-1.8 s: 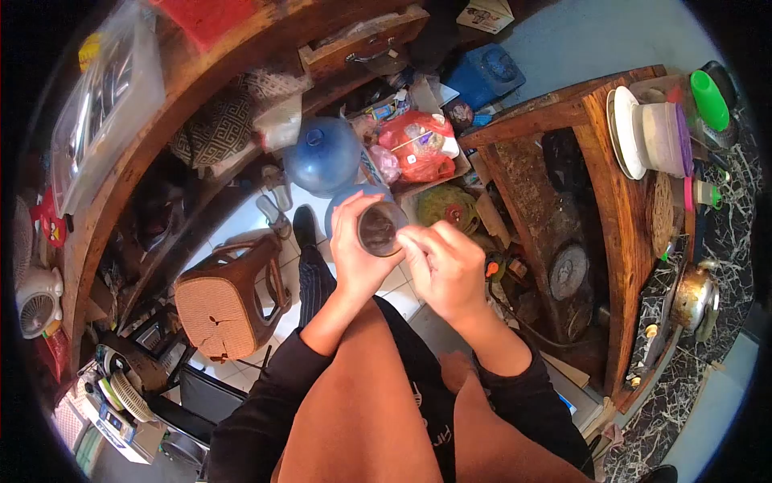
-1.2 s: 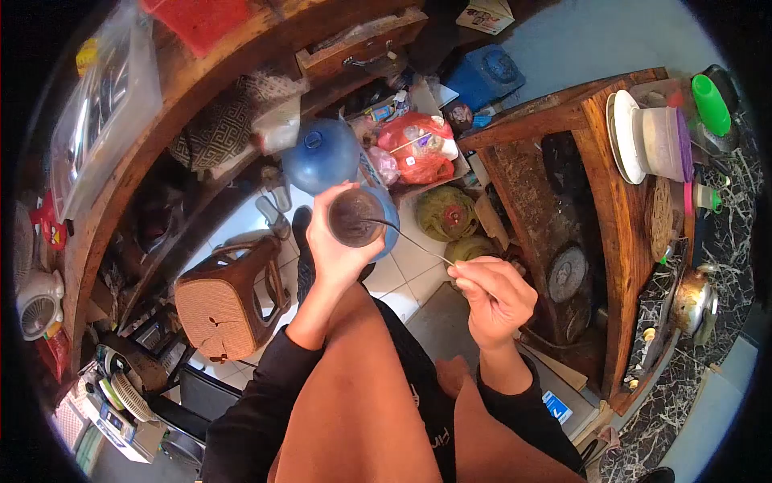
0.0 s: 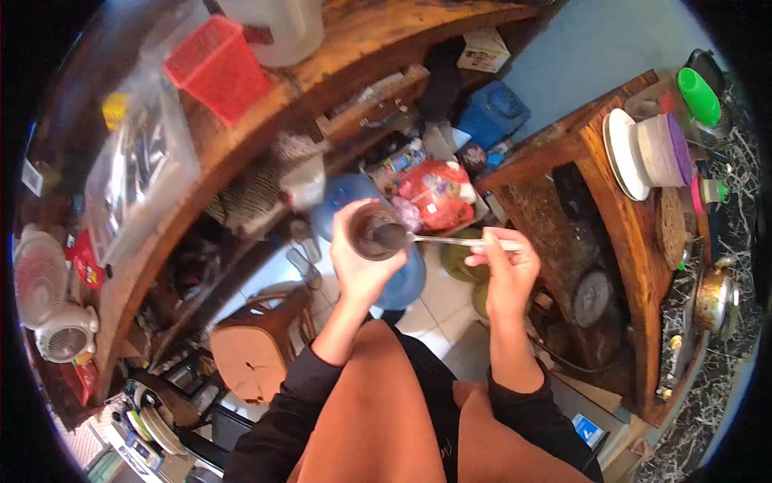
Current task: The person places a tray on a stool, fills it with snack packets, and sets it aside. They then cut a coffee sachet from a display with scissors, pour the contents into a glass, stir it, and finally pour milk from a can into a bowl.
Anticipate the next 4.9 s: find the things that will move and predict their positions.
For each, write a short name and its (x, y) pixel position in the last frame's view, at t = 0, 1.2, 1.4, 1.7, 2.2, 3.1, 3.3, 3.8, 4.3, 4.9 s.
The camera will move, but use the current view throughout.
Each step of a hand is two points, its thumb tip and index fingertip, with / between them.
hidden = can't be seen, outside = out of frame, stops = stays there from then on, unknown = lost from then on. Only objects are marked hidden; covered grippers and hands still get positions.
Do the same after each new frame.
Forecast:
drinking glass with coffee: (376, 231) outside outside outside outside hidden hidden hidden hidden hidden
metal spoon: (446, 240) (430, 77) (383, 74) (160, 22) hidden hidden hidden hidden hidden hidden
grey mini fridge door: (572, 413) (572, 413) (572, 413) hidden hidden (538, 478) (524, 474) outside outside (453, 439)
left hand: (404, 243)/(368, 201) outside (375, 44)/(333, 22) (271, 137)/(261, 115) (252, 150)/(246, 133) (614, 428)/(618, 415) (589, 424)/(601, 407) outside/(443, 475) (391, 482)/outside (471, 412)/(478, 406)
right hand: (493, 235)/(493, 226) (496, 93)/(485, 94) (457, 82)/(449, 86) (163, 27)/(176, 15) (164, 51)/(169, 46) (611, 445)/(608, 453) (596, 446)/(599, 453) outside outside (477, 460)/(481, 461)

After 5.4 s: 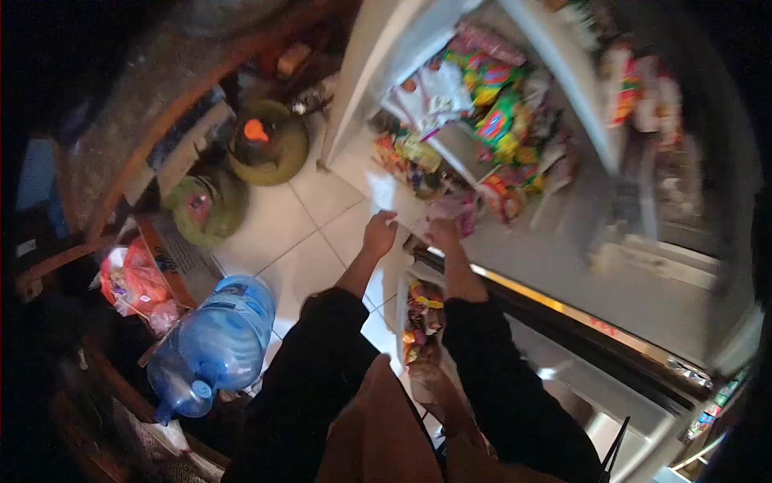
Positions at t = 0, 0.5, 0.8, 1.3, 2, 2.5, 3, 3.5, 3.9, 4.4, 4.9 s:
white bowl: hidden (427, 186) (428, 190) (424, 191) (427, 204) (427, 206) (417, 217) (366, 254) (270, 304) outside outside
milk can with green and white label: hidden (433, 178) (433, 178) (435, 179) (446, 191) (446, 177) (431, 225) (389, 270) (337, 413) hidden hidden
left hand: (395, 222)/(393, 212) (409, 194)/(407, 189) (417, 188)/(414, 182) (414, 187)/(411, 179) (415, 214)/(416, 202) (417, 218)/(404, 207) (406, 232)/(392, 215) (348, 285)/(337, 250) (256, 388)/(233, 327) outside outside
right hand: (424, 234)/(426, 226) (421, 198)/(426, 199) (417, 192)/(429, 190) (426, 190)/(448, 175) (431, 193)/(458, 195) (433, 179)/(458, 182) (417, 231)/(449, 224) (379, 289)/(414, 251) (321, 464)/(383, 409) unknown

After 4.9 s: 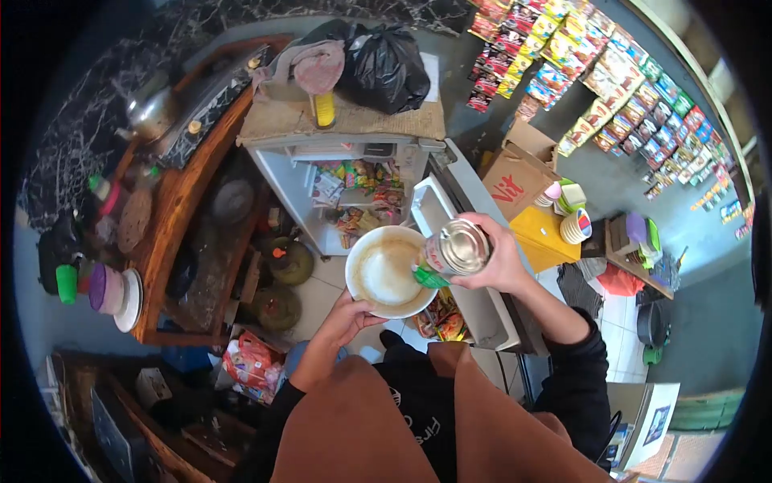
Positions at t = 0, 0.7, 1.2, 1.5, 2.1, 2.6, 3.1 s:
white bowl: (390, 272) (312, 332) (250, 357) (222, 342) (218, 333) (242, 401) (225, 420)
milk can with green and white label: (454, 252) (319, 326) (215, 347) (185, 316) (188, 328) (197, 393) (182, 410)
left hand: (372, 305)/(373, 278) (309, 364)/(299, 339) (257, 388)/(246, 369) (232, 368)/(222, 358) (235, 350)/(227, 352) (255, 400)/(254, 405) (239, 421)/(239, 424)
right hand: (451, 280)/(459, 219) (327, 352)/(317, 299) (232, 363)/(199, 322) (199, 329)/(171, 291) (202, 333)/(173, 315) (209, 395)/(184, 390) (193, 417)/(170, 404)

